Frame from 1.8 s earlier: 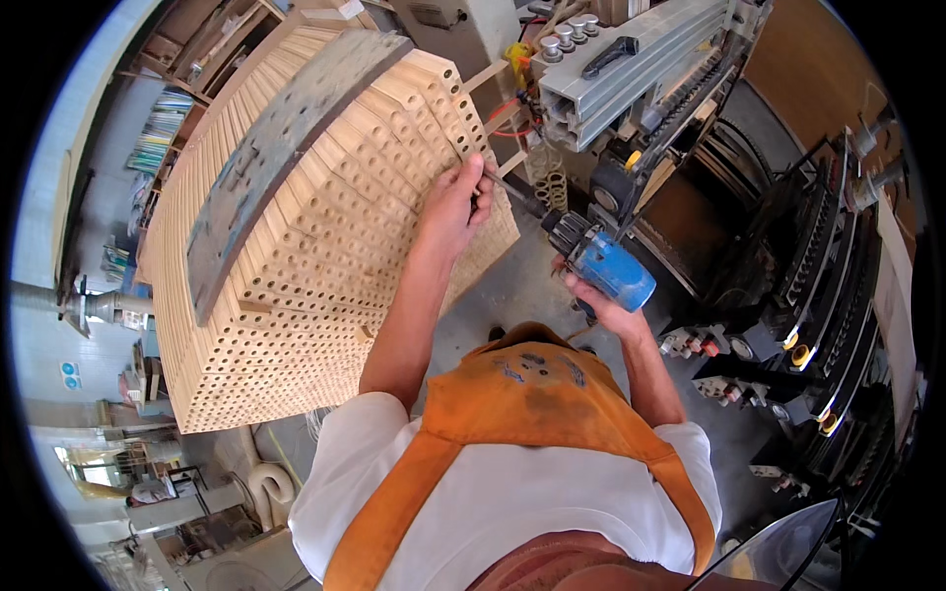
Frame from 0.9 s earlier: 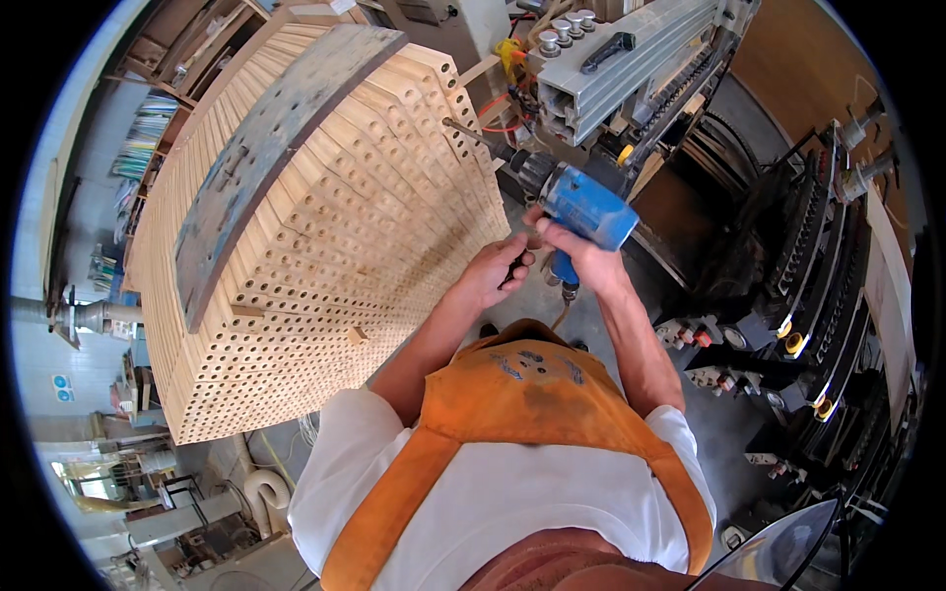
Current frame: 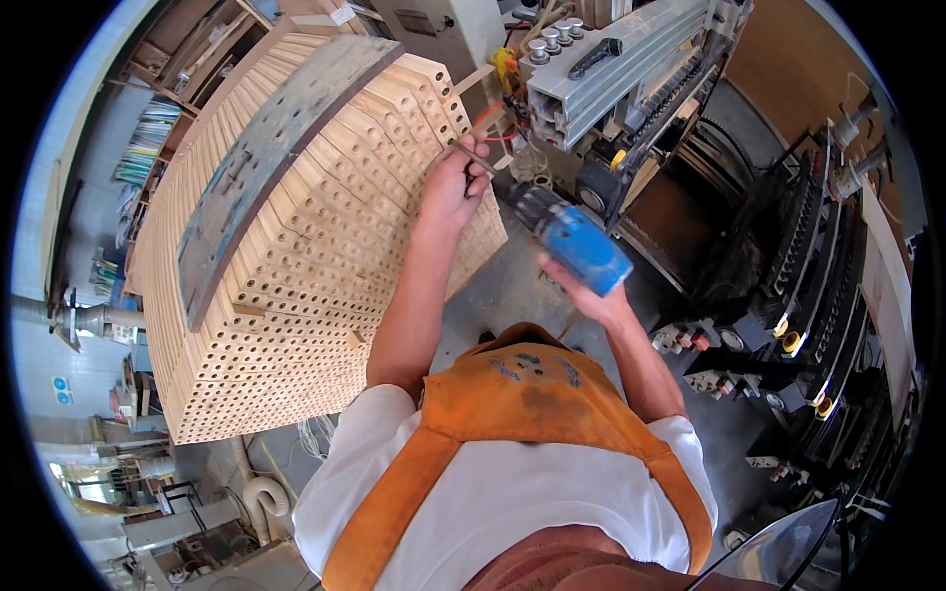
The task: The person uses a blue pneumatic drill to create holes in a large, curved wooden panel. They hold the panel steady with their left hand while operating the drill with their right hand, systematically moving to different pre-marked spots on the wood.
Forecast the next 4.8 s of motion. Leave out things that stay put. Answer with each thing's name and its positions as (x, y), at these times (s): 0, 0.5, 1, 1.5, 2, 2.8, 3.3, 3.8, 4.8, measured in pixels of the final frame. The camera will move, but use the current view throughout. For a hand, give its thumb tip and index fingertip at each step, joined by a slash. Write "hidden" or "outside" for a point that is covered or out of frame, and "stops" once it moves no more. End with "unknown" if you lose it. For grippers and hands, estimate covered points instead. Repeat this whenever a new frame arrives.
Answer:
blue pneumatic drill: (572, 241) (582, 232) (554, 204) (553, 201) (557, 210) (613, 239) (591, 229) (563, 189) (596, 215)
handful of small metal inserts: (470, 174) (458, 170) (482, 219) (468, 204) (458, 188) (446, 184) (460, 160) (485, 210) (464, 211)
left hand: (465, 135)/(482, 136) (451, 129)/(476, 132) (487, 192)/(501, 192) (468, 165)/(486, 168) (450, 148)/(464, 147) (446, 141)/(461, 150) (453, 120)/(475, 125) (492, 175)/(502, 183) (464, 172)/(482, 179)
right hand: (541, 261)/(546, 238) (552, 251)/(554, 229) (525, 228)/(522, 207) (522, 225)/(521, 201) (529, 228)/(531, 209) (584, 261)/(575, 239) (555, 244)/(553, 226) (528, 210)/(525, 191) (558, 237)/(554, 217)

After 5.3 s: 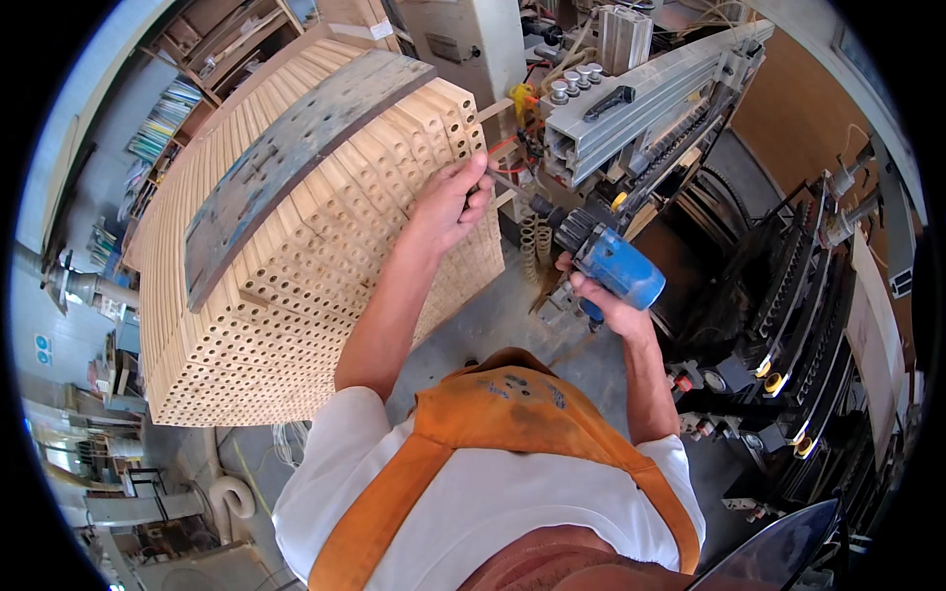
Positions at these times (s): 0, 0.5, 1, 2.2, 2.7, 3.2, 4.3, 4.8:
blue pneumatic drill: (609, 259) (581, 207) (572, 204) (549, 227) (590, 300) (549, 281) (581, 291) (557, 277)
handful of small metal inserts: (470, 197) (466, 165) (466, 164) (491, 326) (458, 260) (461, 237) (450, 258) (462, 228)
left hand: (477, 157)/(495, 166) (461, 127)/(477, 116) (461, 126)/(474, 113) (503, 302)/(514, 308) (464, 225)/(479, 232) (460, 205)/(476, 206) (460, 222)/(473, 229) (457, 195)/(474, 190)
right hand: (575, 277)/(572, 254) (541, 223)/(538, 208) (533, 224)/(533, 204) (520, 241)/(529, 224) (563, 316)/(556, 296) (517, 294)/(517, 277) (552, 310)/(546, 290) (524, 290)/(522, 277)

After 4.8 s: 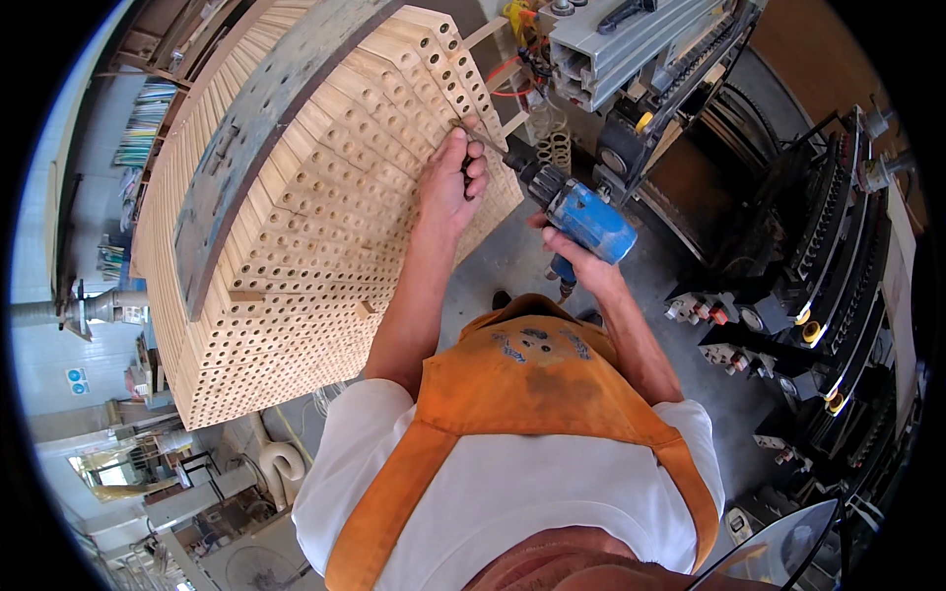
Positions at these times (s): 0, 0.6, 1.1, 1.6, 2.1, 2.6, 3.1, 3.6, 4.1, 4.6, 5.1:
blue pneumatic drill: (582, 216) (568, 211) (574, 230) (601, 232) (574, 211) (562, 207) (558, 201) (574, 202) (611, 230) (615, 243) (584, 196)
handful of small metal inserts: (467, 168) (488, 226) (448, 187) (466, 170) (460, 169) (495, 219) (471, 223) (502, 257) (446, 217) (467, 195) (459, 151)
left hand: (456, 132)/(475, 123) (492, 190)/(510, 190) (440, 149)/(458, 146) (459, 128)/(480, 130) (449, 131)/(466, 118) (500, 188)/(510, 188) (470, 195)/(484, 191) (502, 222)/(519, 232) (445, 181)/(463, 189) (465, 154)/(483, 167) (448, 116)/(470, 109)
right hand: (545, 233)/(542, 218) (533, 232)/(534, 209) (544, 245)/(550, 217) (565, 246)/(561, 227) (542, 228)/(539, 208) (531, 227)/(530, 207) (530, 221)/(532, 199) (540, 223)/(542, 205) (586, 260)/(577, 239) (585, 268)/(578, 238) (538, 216)/(534, 203)

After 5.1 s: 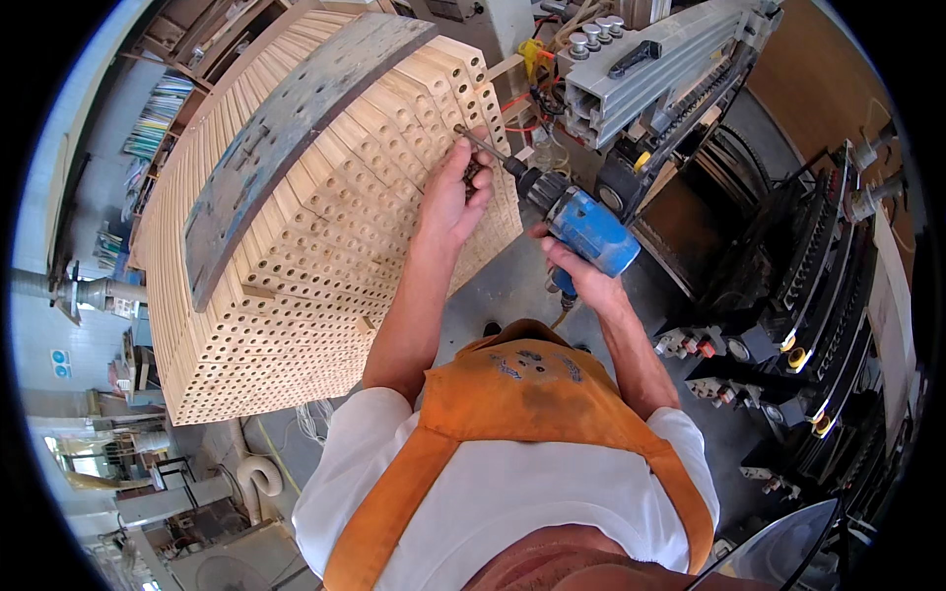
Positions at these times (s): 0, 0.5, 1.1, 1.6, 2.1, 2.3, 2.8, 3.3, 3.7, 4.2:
blue pneumatic drill: (584, 226) (574, 225) (619, 242) (584, 214) (576, 211) (571, 229) (629, 248) (595, 208) (590, 206) (588, 196)
handful of small metal inserts: (471, 179) (489, 229) (460, 201) (471, 178) (508, 262) (488, 243) (478, 195) (466, 152) (501, 216) (493, 215)
left hand: (464, 146)/(484, 140) (495, 200)/(509, 200) (462, 158)/(482, 167) (471, 147)/(487, 144) (513, 236)/(526, 244) (490, 207)/(508, 208) (474, 154)/(494, 160) (451, 113)/(478, 103) (501, 179)/(522, 185) (496, 179)/(517, 181)
right hand: (542, 242)/(538, 231) (537, 244)/(538, 220) (583, 263)/(576, 239) (542, 235)/(540, 217) (537, 233)/(538, 213) (544, 247)/(546, 220) (590, 268)/(586, 244) (550, 224)/(547, 205) (547, 226)/(545, 207) (545, 219)/(543, 195)

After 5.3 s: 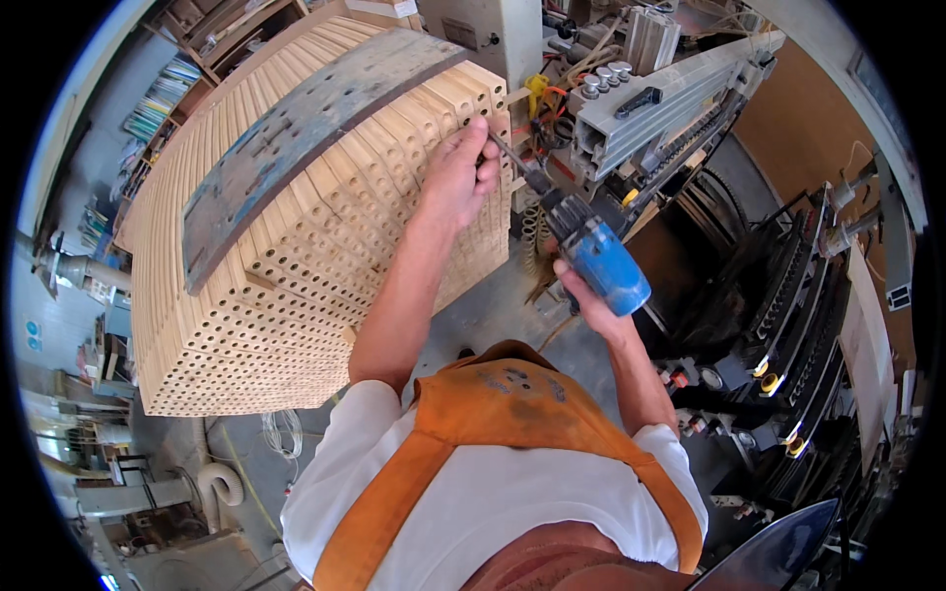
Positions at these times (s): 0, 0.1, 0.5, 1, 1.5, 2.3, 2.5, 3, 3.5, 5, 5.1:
blue pneumatic drill: (597, 257) (597, 236) (591, 213) (588, 212) (609, 259) (591, 238) (571, 258) (561, 257) (579, 241) (556, 286) (552, 290)
handful of small metal inserts: (480, 164) (475, 158) (487, 186) (480, 169) (462, 184) (478, 313) (487, 316) (492, 325) (487, 328) (464, 239) (467, 268)
left hand: (478, 122)/(501, 127) (470, 116)/(495, 114) (487, 145)/(503, 154) (484, 133)/(497, 118) (464, 146)/(488, 148) (490, 288)/(502, 289) (498, 291)/(510, 293) (505, 305)/(515, 307) (500, 305)/(512, 308) (466, 210)/(479, 211) (476, 239)/(485, 244)
right hand: (556, 263)/(558, 238) (551, 247)/(550, 227) (551, 230)/(551, 213) (546, 230)/(546, 211) (569, 269)/(568, 246) (558, 251)/(549, 236) (544, 266)/(547, 248) (537, 262)/(539, 244) (543, 255)/(540, 242) (521, 298)/(521, 281) (518, 300)/(519, 283)

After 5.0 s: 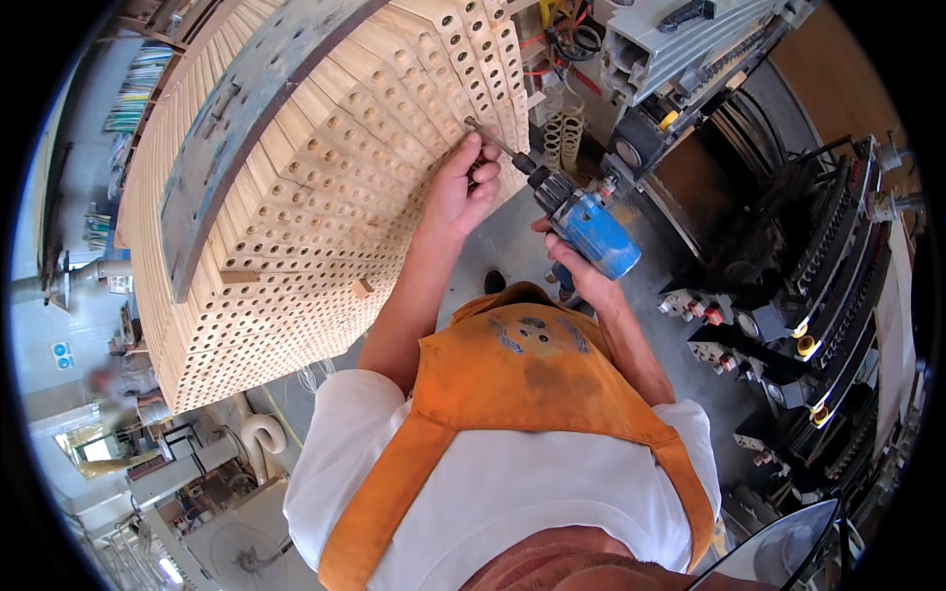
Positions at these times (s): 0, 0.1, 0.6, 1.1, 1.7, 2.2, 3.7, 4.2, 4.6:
blue pneumatic drill: (587, 228) (582, 232) (581, 222) (606, 254) (590, 248) (572, 233) (583, 228) (565, 221) (566, 218)
handful of small metal inserts: (475, 174) (481, 205) (488, 263) (454, 209) (461, 182) (480, 212) (456, 163) (486, 213) (482, 218)
left hand: (474, 140)/(490, 140) (490, 171)/(501, 176) (494, 235)/(508, 236) (452, 173)/(470, 176) (461, 144)/(481, 143) (483, 185)/(499, 178) (448, 127)/(473, 122) (490, 177)/(501, 185) (486, 182)/(502, 185)
right hand: (546, 242)/(545, 221) (543, 245)/(543, 223) (544, 237)/(543, 216) (569, 275)/(567, 250) (549, 261)/(547, 243) (534, 249)/(532, 230) (543, 245)/(541, 224) (530, 241)/(531, 218) (529, 240)/(532, 214)

